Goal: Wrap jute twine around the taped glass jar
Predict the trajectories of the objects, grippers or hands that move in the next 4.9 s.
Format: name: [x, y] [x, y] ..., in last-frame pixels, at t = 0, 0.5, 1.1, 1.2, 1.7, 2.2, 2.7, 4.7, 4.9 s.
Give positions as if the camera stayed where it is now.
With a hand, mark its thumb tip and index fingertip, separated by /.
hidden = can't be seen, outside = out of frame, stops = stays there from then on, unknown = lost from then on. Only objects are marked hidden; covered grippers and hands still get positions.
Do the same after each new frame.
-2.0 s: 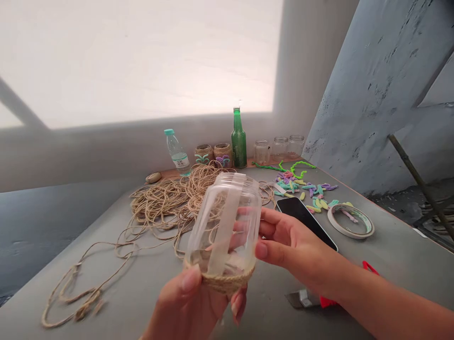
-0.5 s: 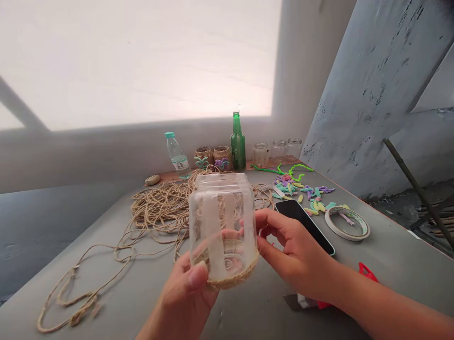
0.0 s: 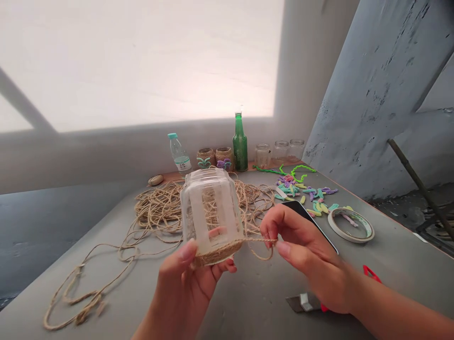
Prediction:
taped clear glass jar: [211, 216] [213, 217] [216, 226] [215, 228] [223, 229] [225, 227] [224, 223] hidden [209, 229]
jute twine: [262, 240] [256, 237] [252, 247] [250, 248] [248, 266] [249, 267] [244, 257] hidden [247, 282]
left hand: [202, 235]/[226, 231] [200, 234]/[222, 231] [193, 241]/[231, 234] [190, 245]/[226, 232] [197, 235]/[231, 234] [193, 233]/[236, 241] [237, 250]/[231, 227] unknown
right hand: [272, 242]/[275, 247] [264, 231]/[269, 239] [249, 251]/[255, 242] [247, 255]/[246, 226] [241, 270]/[233, 237] [243, 263]/[234, 238] [235, 254]/[240, 223] [263, 236]/[248, 240] [244, 282]/[248, 262]

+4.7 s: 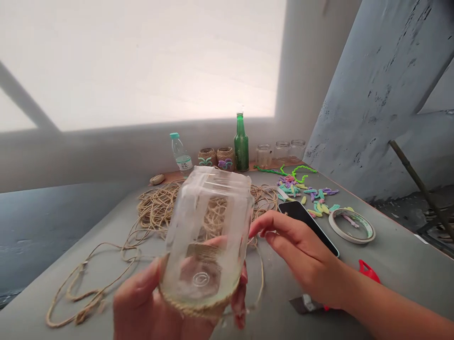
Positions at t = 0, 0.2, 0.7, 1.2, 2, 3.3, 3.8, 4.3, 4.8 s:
taped clear glass jar: hidden [212, 227] [211, 220] [217, 229] [231, 220] [224, 220] [234, 214] [220, 223] [223, 227]
jute twine: hidden [250, 280] [247, 255] [247, 262] [250, 256] [251, 252] [252, 248] [248, 255] [252, 257]
right hand: [265, 235]/[250, 239] [246, 280]/[251, 261] [250, 254]/[255, 276] [241, 270]/[261, 264] [246, 260]/[246, 216] [245, 259]/[257, 247] [247, 250]/[245, 222] [243, 261]/[242, 229] [245, 252]/[239, 227]

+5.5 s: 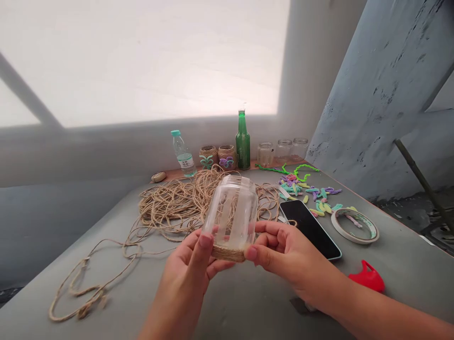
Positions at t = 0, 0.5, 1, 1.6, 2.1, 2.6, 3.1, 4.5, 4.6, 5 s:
taped clear glass jar: [231, 218] [231, 221] [218, 223] [223, 228] [230, 225] [233, 218] [219, 220] [221, 219] [219, 219] [229, 224]
jute twine: [246, 252] [244, 257] [246, 256] [248, 260] [252, 256] [247, 250] [248, 254] [247, 254] [245, 253] [247, 265]
left hand: [212, 227]/[230, 227] [237, 249]/[223, 220] [213, 232]/[221, 222] [207, 233]/[234, 228] [208, 227]/[247, 234] [239, 247]/[235, 226] [208, 236]/[233, 230] [217, 239]/[234, 235] [211, 237]/[237, 236] [211, 242]/[246, 242]
right hand: [242, 246]/[237, 236] [236, 257]/[241, 237] [242, 257]/[242, 236] [243, 259]/[252, 238] [248, 251]/[242, 209] [245, 251]/[249, 207] [249, 252]/[256, 197] [244, 255]/[248, 211] [244, 256]/[248, 214] [243, 264]/[236, 218]

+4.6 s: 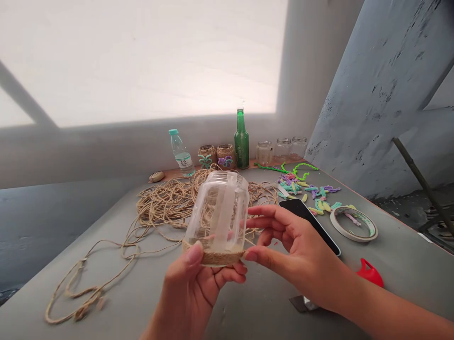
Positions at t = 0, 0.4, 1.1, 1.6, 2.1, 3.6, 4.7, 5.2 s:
taped clear glass jar: [217, 219] [227, 224] [219, 221] [221, 225] [229, 216] [233, 220] [219, 222] [237, 220]
jute twine: [243, 253] [246, 265] [245, 253] [250, 258] [248, 250] [247, 257] [247, 252] [249, 259]
left hand: [208, 237]/[235, 236] [208, 242]/[245, 242] [215, 236]/[231, 230] [204, 234]/[241, 232] [216, 234]/[233, 229] [213, 236]/[237, 226] [205, 241]/[233, 236] [217, 238]/[235, 225]
right hand: [243, 256]/[246, 213] [241, 264]/[234, 218] [242, 255]/[245, 210] [245, 256]/[241, 210] [246, 246]/[252, 204] [245, 265]/[247, 207] [246, 255]/[251, 209] [244, 268]/[244, 214]

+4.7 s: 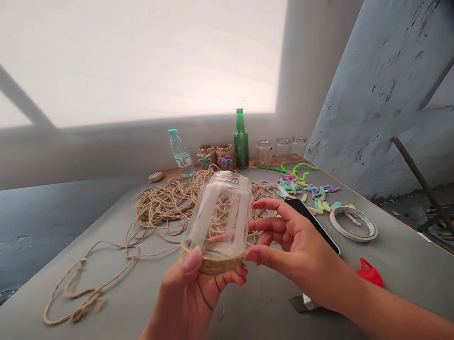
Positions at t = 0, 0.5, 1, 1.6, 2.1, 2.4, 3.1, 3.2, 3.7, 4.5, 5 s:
taped clear glass jar: [218, 223] [236, 220] [228, 219] [229, 217] [223, 221] [214, 218] [231, 217] [232, 217] [218, 216] [230, 224] [226, 216]
jute twine: [246, 252] [248, 259] [245, 255] [248, 249] [242, 258] [245, 251] [246, 255] [246, 252] [243, 253] [244, 268] [244, 257]
left hand: [204, 242]/[232, 237] [216, 239]/[235, 225] [219, 235]/[235, 225] [210, 229]/[240, 231] [237, 247]/[235, 236] [209, 236]/[228, 231] [208, 235]/[233, 233] [231, 248]/[239, 236] [205, 231]/[222, 220] [196, 230]/[233, 218] [220, 236]/[223, 217]
right hand: [245, 256]/[250, 209] [243, 269]/[243, 214] [241, 264]/[238, 209] [245, 251]/[252, 206] [242, 253]/[249, 206] [244, 255]/[246, 207] [244, 254]/[244, 212] [244, 255]/[245, 212] [240, 256]/[247, 211] [239, 273]/[234, 228] [239, 276]/[238, 215]

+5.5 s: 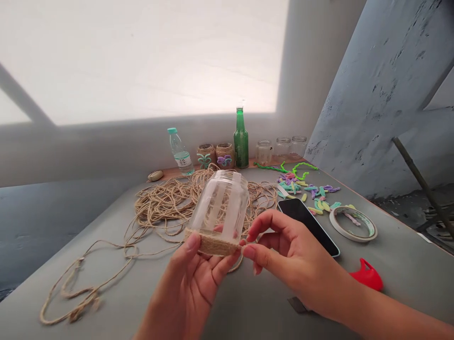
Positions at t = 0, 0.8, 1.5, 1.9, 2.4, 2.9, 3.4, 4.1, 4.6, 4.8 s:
taped clear glass jar: [218, 213] [230, 219] [217, 216] [231, 222] [220, 216] [225, 222] [226, 221] [220, 223] [227, 221] [217, 217]
jute twine: [243, 247] [242, 254] [243, 250] [248, 257] [243, 258] [244, 259] [245, 258] [244, 259] [242, 259] [243, 256]
left hand: [204, 230]/[217, 211] [237, 243]/[231, 217] [199, 231]/[222, 215] [201, 224]/[245, 235] [202, 232]/[227, 228] [199, 231]/[228, 220] [217, 236]/[231, 224] [202, 235]/[231, 224] [226, 244]/[230, 225] [208, 233]/[226, 224]
right hand: [241, 250]/[250, 240] [239, 255]/[242, 210] [243, 252]/[244, 213] [241, 250]/[238, 217] [242, 256]/[246, 210] [241, 264]/[254, 220] [241, 261]/[244, 217] [239, 259]/[241, 219] [240, 260]/[242, 216] [239, 260]/[242, 215]

